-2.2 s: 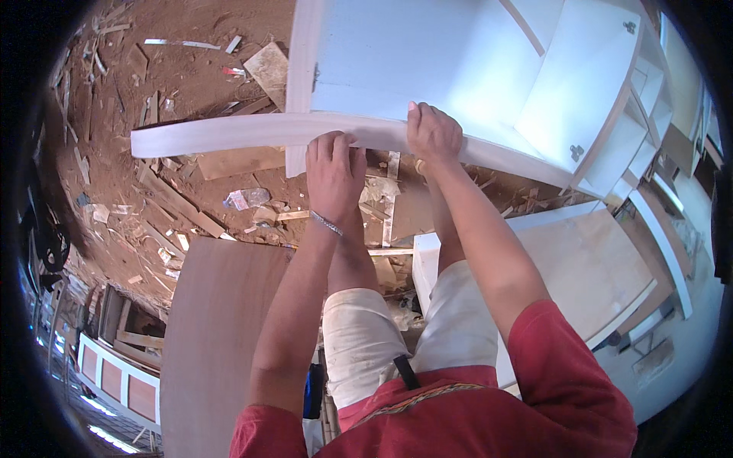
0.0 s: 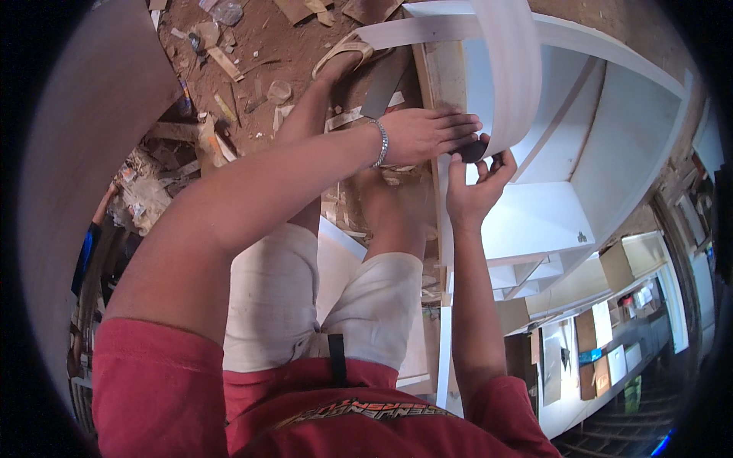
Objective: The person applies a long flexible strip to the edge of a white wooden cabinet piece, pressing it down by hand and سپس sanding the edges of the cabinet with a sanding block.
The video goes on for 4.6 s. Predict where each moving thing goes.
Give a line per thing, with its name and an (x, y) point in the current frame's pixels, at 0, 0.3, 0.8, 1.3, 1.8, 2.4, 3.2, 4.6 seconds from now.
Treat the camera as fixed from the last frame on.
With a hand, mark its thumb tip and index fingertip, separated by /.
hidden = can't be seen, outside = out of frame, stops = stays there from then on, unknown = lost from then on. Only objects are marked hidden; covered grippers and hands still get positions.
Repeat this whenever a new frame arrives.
long pale veneer strip: (512, 86) (480, 88) (457, 70) (487, 82) (523, 90) (470, 75) (422, 29) (414, 13)
left hand: (434, 150)/(469, 135) (417, 126)/(446, 109) (438, 126)/(465, 115) (334, 8)/outside (428, 148)/(467, 135) (407, 125)/(432, 103) outside (461, 91)/(447, 78)
right hand: (458, 156)/(498, 141) (447, 155)/(491, 141) (446, 158)/(488, 143) (451, 153)/(493, 142) (461, 165)/(503, 149) (446, 157)/(486, 140) (435, 141)/(482, 122) (470, 109)/(454, 115)

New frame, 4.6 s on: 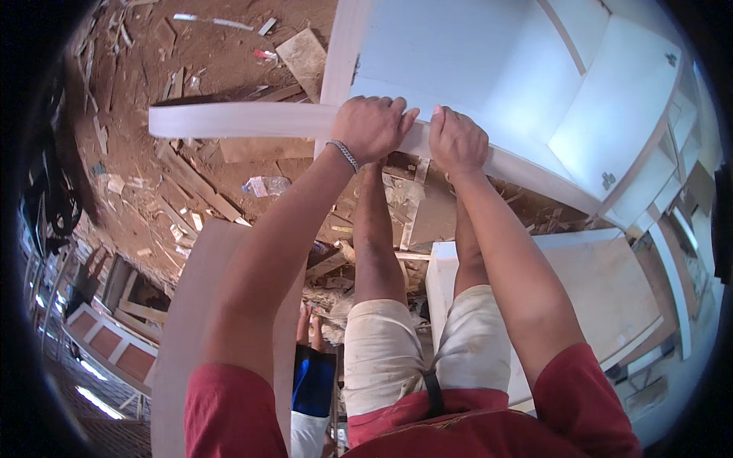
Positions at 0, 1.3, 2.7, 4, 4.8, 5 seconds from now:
long pale veneer strip: (321, 120) (316, 108) (319, 113) (574, 348) (540, 394) (530, 381)
left hand: (412, 114)/(395, 117) (316, 117)/(326, 117) (323, 107)/(321, 106) unknown
right hand: (439, 109)/(443, 121) (290, 104)/(330, 95) (306, 108)/(291, 105) (530, 387)/(529, 379) (474, 419)/(474, 415) (462, 411)/(461, 411)

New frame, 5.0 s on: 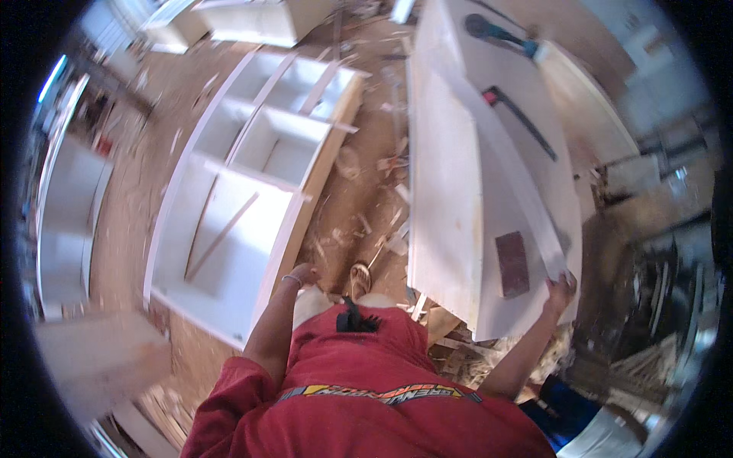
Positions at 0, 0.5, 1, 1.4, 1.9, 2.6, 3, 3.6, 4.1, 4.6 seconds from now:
long pale veneer strip: (512, 166) (499, 158) (487, 137) (406, 147) (254, 66) (251, 29) (255, 18) (278, 38) (297, 37) (346, 53)
left hand: (307, 274)/(308, 273) (248, 357)/(249, 357) (309, 243)/(326, 239) (325, 132)/(346, 128) (210, 69)/(210, 67) (234, 27)/(222, 37) (252, 11)/(241, 22) (292, 21)/(288, 27) (309, 9)/(305, 17) (344, 26)/(366, 42)
right hand: (555, 271)/(561, 268) (563, 278)/(565, 283) (580, 210)/(581, 198) (545, 159)/(546, 152) (481, 41)/(483, 44) (403, 82)/(406, 85) (388, 50)/(389, 54) (320, 8)/(312, 8) (314, 16)/(310, 20) (340, 39)/(340, 44)

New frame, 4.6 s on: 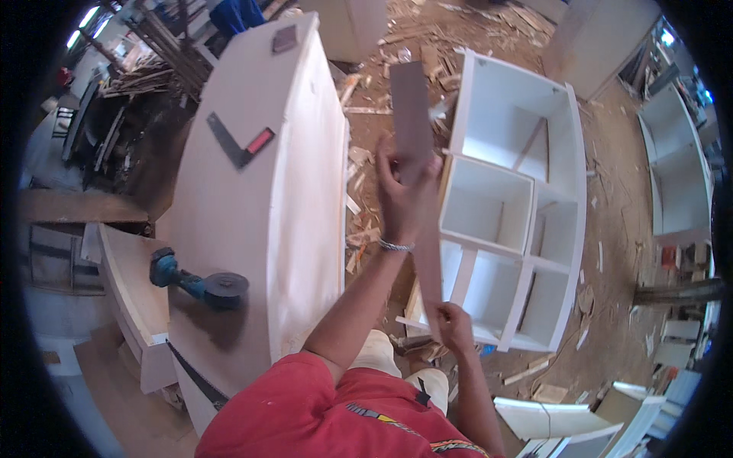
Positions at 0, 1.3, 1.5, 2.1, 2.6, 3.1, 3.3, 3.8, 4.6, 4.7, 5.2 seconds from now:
long pale veneer strip: (421, 200) (414, 287) (416, 292) (415, 295) (414, 295) (415, 294) (414, 289) stops
left hand: (433, 163)/(392, 139) (433, 254)/(417, 239) (435, 255)/(419, 240) (434, 254)/(418, 240) (433, 254)/(418, 239) (435, 251)/(427, 243) (436, 239)/(427, 236) (434, 240)/(424, 237) (422, 296)/(407, 278) (423, 298)/(408, 281) (419, 307)/(403, 280)
right hand: (437, 315)/(435, 309) (408, 310)/(411, 313) (409, 310)/(411, 313) (411, 309)/(413, 312) (413, 309)/(413, 312) (415, 311)/(414, 313) (414, 311)/(414, 314) (414, 312)/(414, 315) (417, 311)/(418, 314) (417, 311)/(418, 314) (412, 328)/(412, 332)

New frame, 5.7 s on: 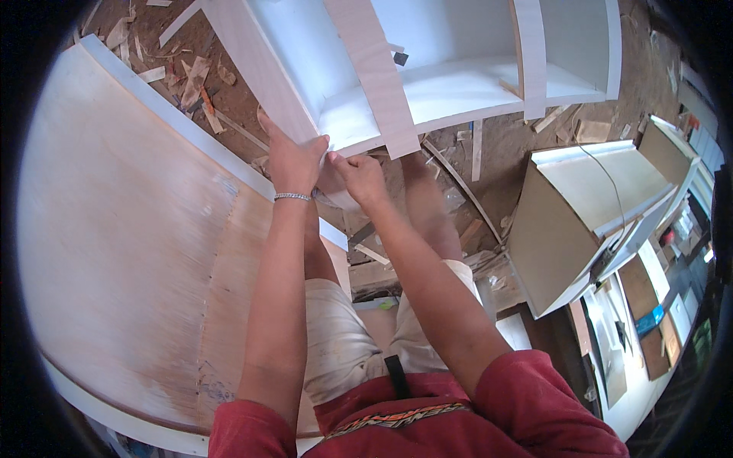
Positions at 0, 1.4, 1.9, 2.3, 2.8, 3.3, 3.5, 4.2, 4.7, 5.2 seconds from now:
long pale veneer strip: (275, 92) (283, 96) (270, 75) stops
short veneer offcut: hidden hidden (361, 244) (375, 307) outside outside outside outside hidden hidden
left hand: (327, 138)/(258, 120) (326, 161)/(329, 167) (303, 165)/(285, 167) (315, 145)/(280, 127) (421, 428)/(409, 364) outside outside outside unknown
right hand: (330, 156)/(340, 173) (331, 182)/(328, 173) (370, 231)/(374, 224) (403, 262)/(397, 246) (609, 451)/(615, 456) outside (323, 440)/(309, 426) (223, 182)/(229, 165) unknown

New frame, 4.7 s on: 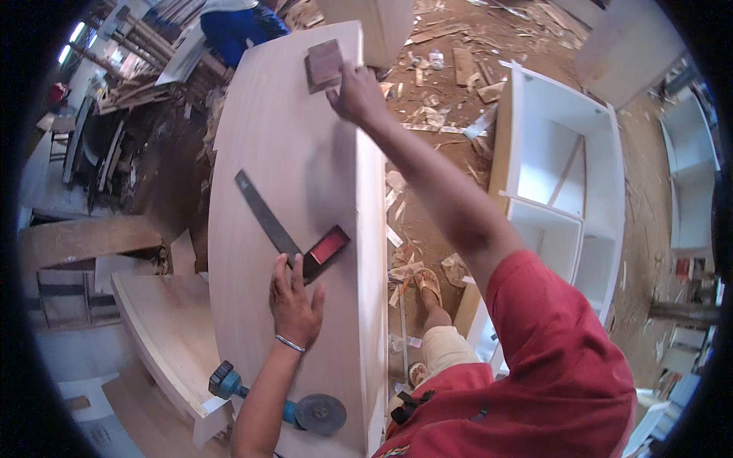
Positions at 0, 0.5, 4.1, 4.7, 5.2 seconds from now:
reddish-brown sanding block: (324, 63) (332, 65) (510, 357) (529, 326) (502, 374)
left hand: (321, 286)/(298, 259) (314, 295)/(293, 267) (409, 431)/(418, 411) outside/(441, 451) (455, 449)/(450, 442)
right hand: (328, 91)/(342, 66) (306, 91)/(341, 55) (493, 355)/(511, 342) (514, 305)/(525, 295) (487, 374)/(503, 360)

